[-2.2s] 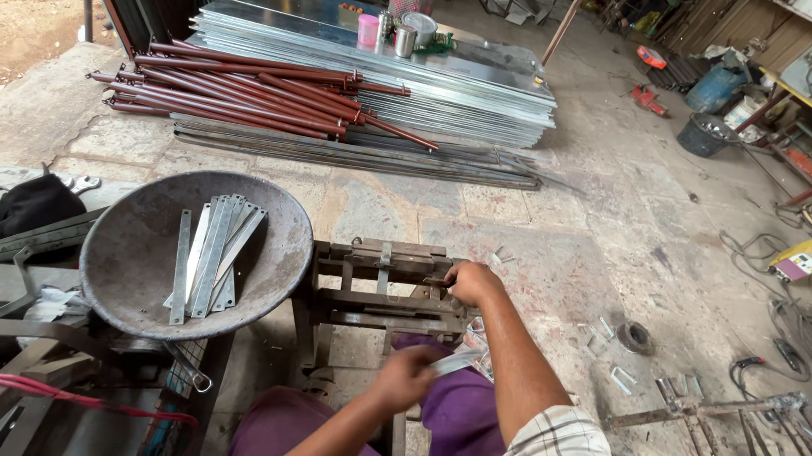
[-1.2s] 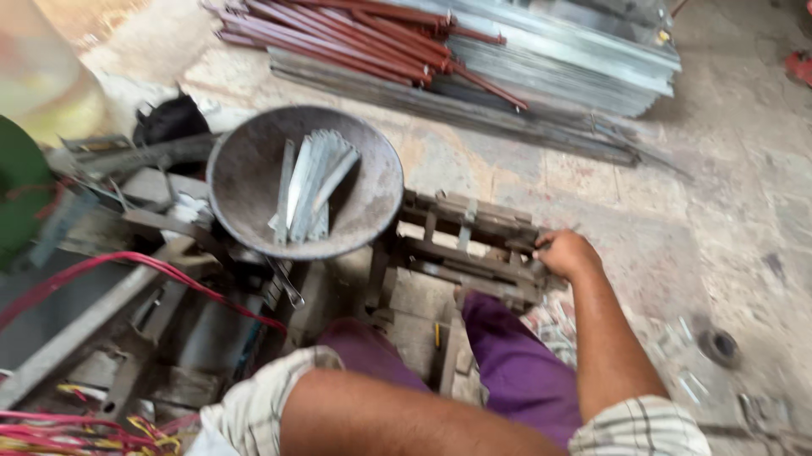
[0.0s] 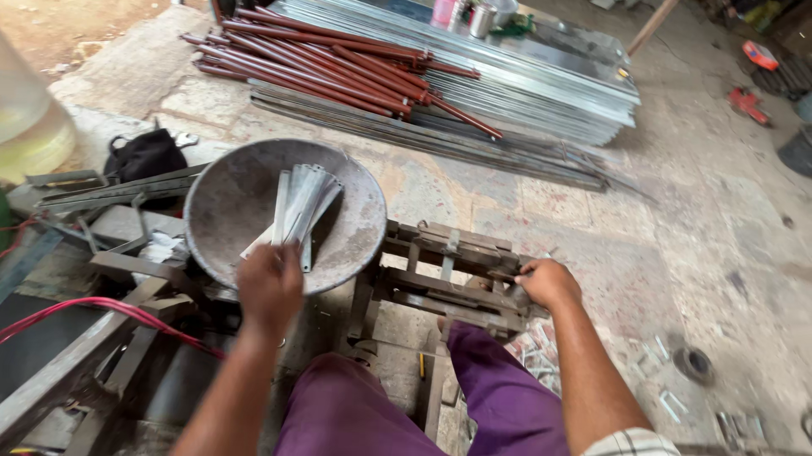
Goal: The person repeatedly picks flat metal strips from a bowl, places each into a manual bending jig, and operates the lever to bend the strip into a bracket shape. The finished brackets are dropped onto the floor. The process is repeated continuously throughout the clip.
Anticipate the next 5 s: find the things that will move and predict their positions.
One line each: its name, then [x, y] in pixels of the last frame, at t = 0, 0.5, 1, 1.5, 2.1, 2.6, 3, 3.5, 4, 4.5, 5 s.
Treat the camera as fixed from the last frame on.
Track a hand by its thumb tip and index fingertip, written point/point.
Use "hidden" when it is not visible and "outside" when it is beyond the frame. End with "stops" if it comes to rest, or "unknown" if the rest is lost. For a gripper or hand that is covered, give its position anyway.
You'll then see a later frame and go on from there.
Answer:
bending jig lever: [515, 284] [517, 281] [514, 277] [526, 293] [525, 280] [521, 277] [519, 278] [521, 274] [519, 277] [533, 302] [519, 277]
galvanized metal strip: [280, 222] [406, 337] [421, 277] [420, 275] [431, 269] [377, 340] [410, 320] [423, 272] [423, 271] [430, 292] [428, 299]
left hand: [293, 250]/[294, 255] [404, 353]/[400, 359] [416, 312]/[415, 309] [416, 308]/[413, 309] [419, 311]/[427, 288] [370, 332]/[375, 322] [409, 343]/[407, 348] [420, 296]/[415, 304] [419, 294]/[415, 301] [419, 309]/[416, 294] [421, 320]/[417, 326]
right hand: [517, 281]/[522, 273] [520, 278]/[525, 271] [518, 274]/[522, 270] [512, 315]/[518, 307] [527, 286]/[531, 279] [524, 271]/[529, 267] [524, 270]/[529, 266] [526, 267]/[533, 263] [524, 270]/[528, 267] [511, 334]/[515, 334] [521, 267]/[528, 265]

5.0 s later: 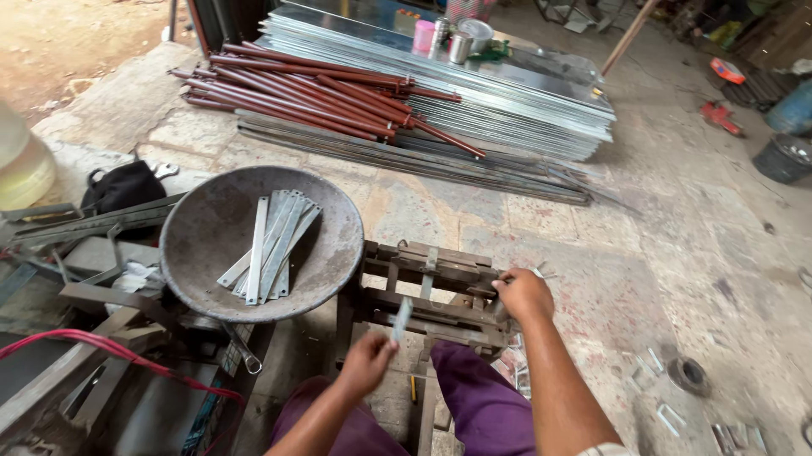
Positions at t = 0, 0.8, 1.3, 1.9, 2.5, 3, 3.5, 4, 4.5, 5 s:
bending jig lever: [494, 296] [494, 295] [493, 295] [497, 296] [495, 298] [503, 320] [495, 295] [502, 288] stops
galvanized metal strip: [258, 250] [258, 250] [301, 244] [390, 323] [395, 304] [394, 328] [401, 284] [364, 355] [391, 327] [399, 292]
left hand: [396, 344]/[392, 349] [263, 258]/[247, 248] [294, 284]/[303, 285] [381, 358]/[380, 357] [388, 340]/[387, 338] [380, 328]/[383, 324] [400, 326]/[396, 308] [360, 354]/[359, 349] [390, 346]/[391, 350] [393, 322]/[396, 325]
right hand: [495, 286]/[502, 283] [494, 280]/[501, 279] [495, 278]/[501, 275] [499, 278]/[503, 278] [497, 281]/[502, 281] [477, 370]/[479, 362] [500, 284]/[503, 279] [504, 272]/[507, 271] stops

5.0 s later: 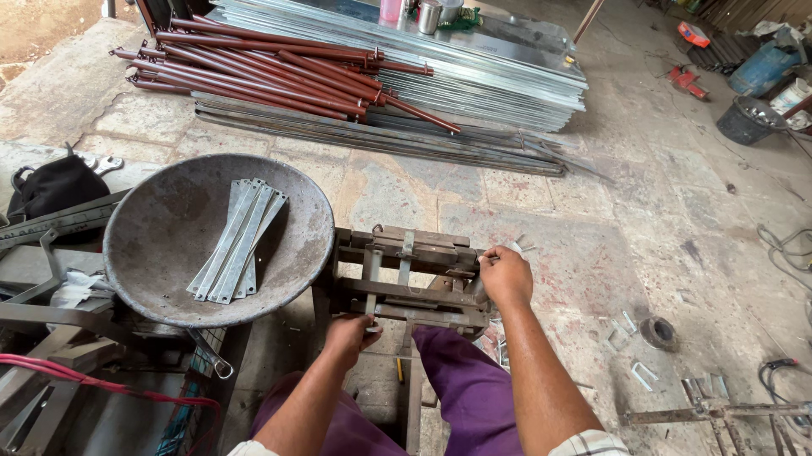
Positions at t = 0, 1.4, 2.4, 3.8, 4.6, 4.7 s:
bending jig lever: [478, 279] [487, 317] [470, 283] stops
galvanized metal strip: [372, 288] [378, 315] hidden hidden hidden hidden
galvanized metal strip: [242, 244] [242, 244] [242, 244] [368, 368] [367, 351] [359, 344]
left hand: [370, 316]/[373, 319] [362, 336]/[360, 321] [502, 413]/[514, 380] [363, 394]/[364, 396] [359, 388]/[362, 387] [355, 382]/[358, 378]
right hand: [481, 261]/[483, 260] [461, 355]/[466, 354] [471, 271]/[477, 269] [479, 266]/[482, 270] stops

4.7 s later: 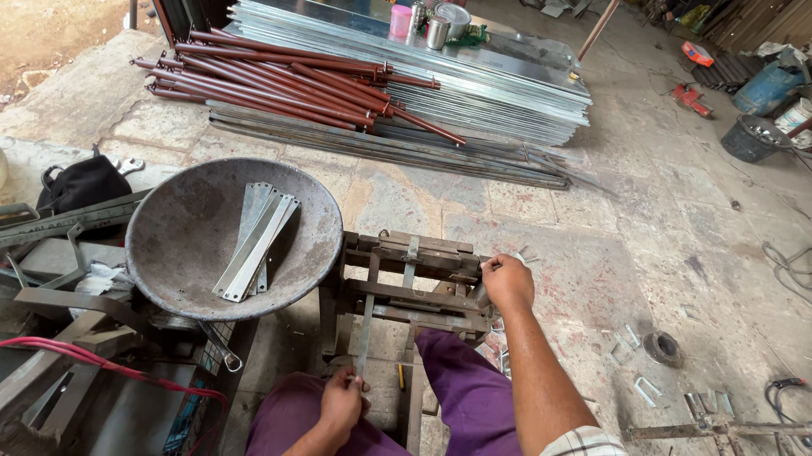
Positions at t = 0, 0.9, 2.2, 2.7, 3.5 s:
galvanized metal strip: [364, 342] [377, 293] [384, 291] [347, 344] [377, 286]
left hand: [360, 379]/[363, 375] [370, 329]/[370, 317] [383, 314]/[382, 306] [340, 335]/[343, 322] [370, 314]/[372, 316]
right hand: [485, 265]/[486, 269] [477, 269]/[481, 272] [485, 298]/[490, 277] [489, 288]/[489, 271] [483, 276]/[488, 270]

